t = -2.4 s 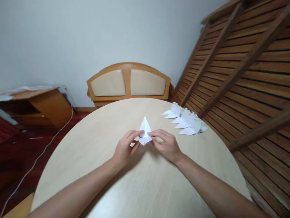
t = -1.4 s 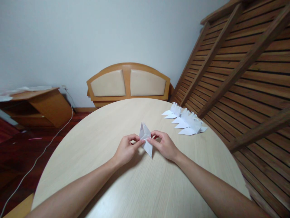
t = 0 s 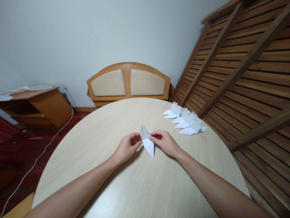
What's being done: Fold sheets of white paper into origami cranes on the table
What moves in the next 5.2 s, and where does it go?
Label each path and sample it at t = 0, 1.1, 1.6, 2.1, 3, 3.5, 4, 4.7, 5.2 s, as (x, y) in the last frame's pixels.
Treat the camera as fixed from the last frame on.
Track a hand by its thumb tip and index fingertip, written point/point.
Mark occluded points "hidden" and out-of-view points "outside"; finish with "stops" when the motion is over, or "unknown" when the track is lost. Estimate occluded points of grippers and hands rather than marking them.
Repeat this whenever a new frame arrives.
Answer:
white paper crane: (147, 141) (146, 148) (146, 148) (146, 148) stops
left hand: (143, 141)/(145, 137) (144, 141)/(145, 142) (143, 141)/(144, 142) (143, 141)/(145, 142) (144, 141)/(145, 142) (143, 141)/(145, 142) (143, 142)/(145, 142) (143, 142)/(144, 143) (145, 142)/(146, 142)
right hand: (148, 138)/(147, 137) (148, 137)/(144, 133) (147, 137)/(145, 133) (150, 136)/(144, 134) (149, 140)/(149, 140) (148, 137)/(148, 133) (149, 136)/(148, 136) (147, 139)/(141, 139) (147, 138)/(145, 135)

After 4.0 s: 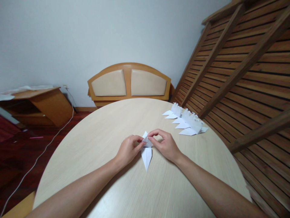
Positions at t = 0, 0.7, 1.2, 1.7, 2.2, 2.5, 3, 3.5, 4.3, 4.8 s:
white paper crane: (146, 150) (146, 151) (147, 151) (147, 154) (185, 150) (187, 159) (204, 144) (199, 137) stops
left hand: (144, 142)/(145, 143) (143, 143)/(144, 144) (146, 143)/(146, 142) (140, 139)/(141, 138) (138, 140)/(138, 136) (138, 140)/(138, 136) (138, 140)/(138, 136) (138, 140)/(138, 136) (144, 148)/(145, 135) (142, 147)/(143, 136)
right hand: (149, 137)/(148, 137) (147, 140)/(142, 140) (147, 139)/(145, 135) (148, 140)/(146, 138) (193, 137)/(191, 133) (198, 150)/(196, 151) (213, 136)/(212, 136) (204, 127)/(208, 126) (147, 146)/(149, 133) (159, 136)/(157, 129)

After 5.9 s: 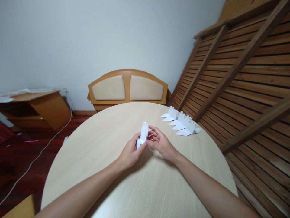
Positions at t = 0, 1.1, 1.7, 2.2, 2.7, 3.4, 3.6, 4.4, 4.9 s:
white paper crane: (143, 135) (149, 135) (149, 140) (146, 139) (144, 138) (144, 137) (144, 139) (150, 139) (146, 148)
left hand: (148, 141)/(147, 134) (146, 144)/(147, 132) (146, 142)/(145, 141) (146, 142)/(143, 139) (139, 134)/(138, 141) (142, 136)/(140, 138) (145, 141)/(141, 134) (141, 149)/(146, 141) (146, 142)/(141, 145)
right hand: (144, 142)/(146, 127) (147, 138)/(149, 135) (148, 137)/(150, 133) (149, 135)/(147, 141) (149, 135)/(152, 127) (149, 141)/(146, 132) (149, 140)/(145, 130) (159, 128)/(161, 122) (159, 128)/(159, 125)

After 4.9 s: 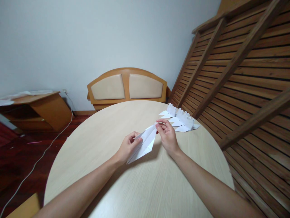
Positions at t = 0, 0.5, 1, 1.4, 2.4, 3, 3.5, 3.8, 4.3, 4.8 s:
white paper crane: (144, 144) (145, 151) (147, 150) (141, 143) (143, 142) (144, 140) (140, 131) (139, 130) (135, 134) (140, 133)
left hand: (144, 138)/(140, 141) (144, 141)/(149, 139) (146, 141)/(144, 142) (141, 134)/(136, 135) (140, 135)/(139, 138) (137, 133)/(139, 131) (130, 127)/(130, 127) (129, 124)/(127, 125) (131, 127)/(127, 127) (136, 131)/(133, 129)
right hand: (156, 124)/(157, 122) (153, 127)/(153, 123) (153, 127)/(155, 122) (147, 137)/(150, 124) (144, 138)/(146, 130) (140, 142)/(152, 119) (160, 127)/(155, 125) (161, 122)/(164, 116) (148, 139)/(144, 125) (153, 129)/(152, 135)

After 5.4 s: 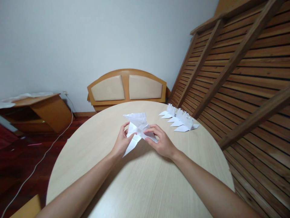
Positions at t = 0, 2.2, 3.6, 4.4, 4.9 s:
white paper crane: (137, 130) (138, 140) (144, 130) (147, 125) (149, 126)
left hand: (139, 132)/(130, 123) (139, 138)/(125, 120) (134, 132)/(134, 128) (135, 134)/(136, 132) (136, 134)/(136, 132)
right hand: (146, 138)/(144, 133) (151, 135)/(143, 135) (142, 136)/(146, 138) (157, 126)/(156, 124) (151, 134)/(154, 118)

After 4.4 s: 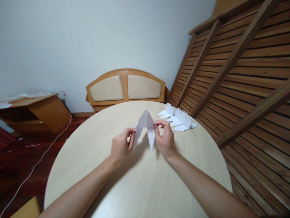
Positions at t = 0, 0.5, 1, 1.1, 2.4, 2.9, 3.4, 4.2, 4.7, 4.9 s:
white paper crane: (145, 124) (147, 125) (143, 122) (143, 126) (138, 140) (131, 138) stops
white paper crane: (184, 125) (184, 125) (184, 125) (184, 125) (165, 128) (150, 134) (147, 136) (147, 132) (142, 134) (140, 135)
left hand: (133, 133)/(135, 132) (134, 133)/(135, 132) (125, 125)/(125, 125) (122, 124)/(123, 123) (142, 145)/(140, 130) (147, 146)/(144, 140) (145, 144)/(143, 140) (144, 138)/(143, 142) (142, 136)/(141, 137) (144, 139)/(141, 135)
right hand: (156, 125)/(154, 123) (150, 133)/(152, 117) (163, 120)/(160, 119) (165, 118)/(162, 116) (170, 121)/(174, 110) (148, 132)/(151, 118) (153, 127)/(148, 125) (147, 138)/(148, 121) (143, 135)/(143, 135) (144, 134)/(142, 133)

